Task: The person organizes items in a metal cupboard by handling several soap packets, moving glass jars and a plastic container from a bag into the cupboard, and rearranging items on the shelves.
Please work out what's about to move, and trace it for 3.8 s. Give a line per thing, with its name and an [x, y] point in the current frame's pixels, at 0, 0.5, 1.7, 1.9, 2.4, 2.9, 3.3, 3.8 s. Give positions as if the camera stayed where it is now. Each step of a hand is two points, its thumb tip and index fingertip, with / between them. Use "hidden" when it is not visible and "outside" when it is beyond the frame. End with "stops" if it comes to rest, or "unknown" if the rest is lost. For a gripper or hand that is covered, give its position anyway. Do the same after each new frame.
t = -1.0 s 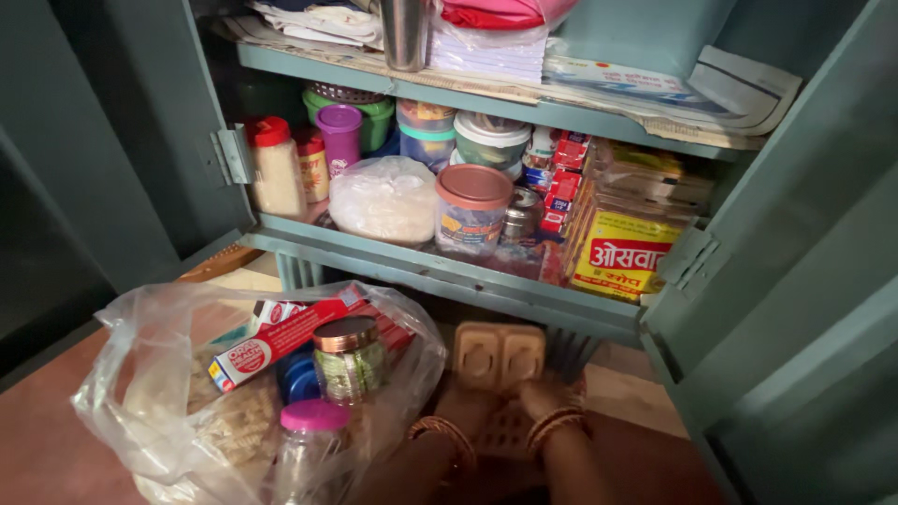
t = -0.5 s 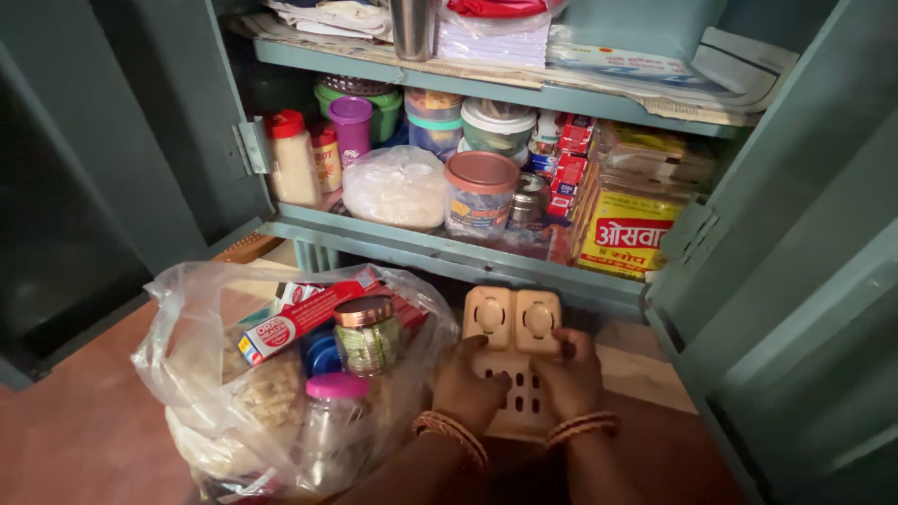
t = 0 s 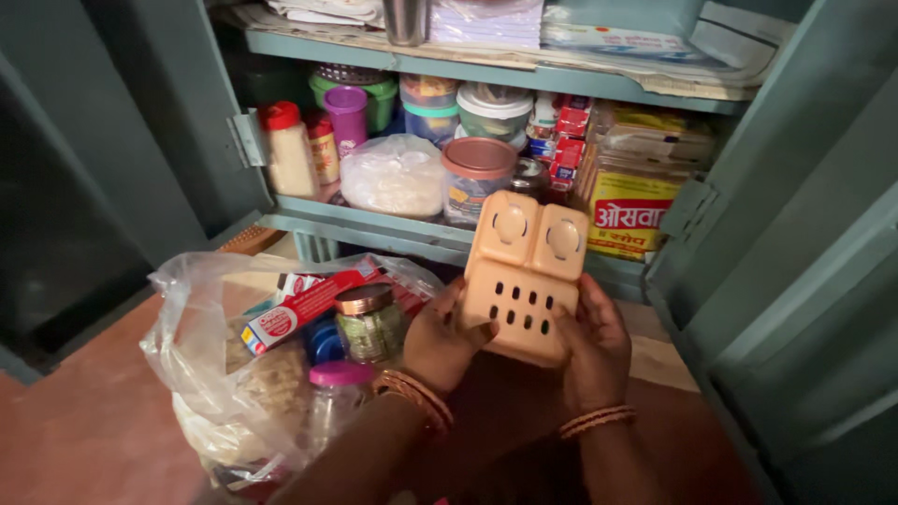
peach plastic soap dish: [523, 278] [485, 228] [663, 143] [660, 136] [633, 121] stops
left hand: [495, 327]/[473, 278] [456, 255]/[431, 234] [644, 141]/[604, 124] [639, 137]/[610, 120] [572, 156]/[580, 133] [334, 285]/[349, 251] [256, 371]/[242, 314] [267, 332]/[252, 297]
right hand: [556, 310]/[577, 274] [513, 284]/[537, 240] [617, 177]/[652, 148] [612, 176]/[642, 146] [551, 187]/[586, 141] [367, 312]/[344, 260] [336, 346]/[323, 289] [336, 330]/[325, 277]

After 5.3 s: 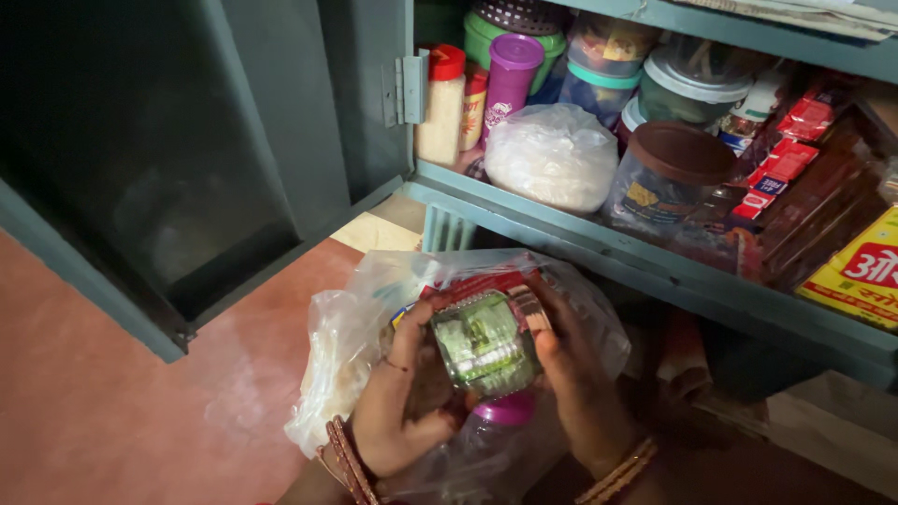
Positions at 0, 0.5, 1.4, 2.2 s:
glass jar with copper lid and green contents: [488, 341] [494, 367] [488, 356] [516, 319]
left hand: [467, 409]/[446, 297] [475, 426]/[474, 331] [486, 419]/[463, 321] [511, 378]/[477, 285]
right hand: [547, 329]/[531, 280] [539, 321]/[503, 316] [535, 365]/[515, 307] [572, 353]/[573, 273]

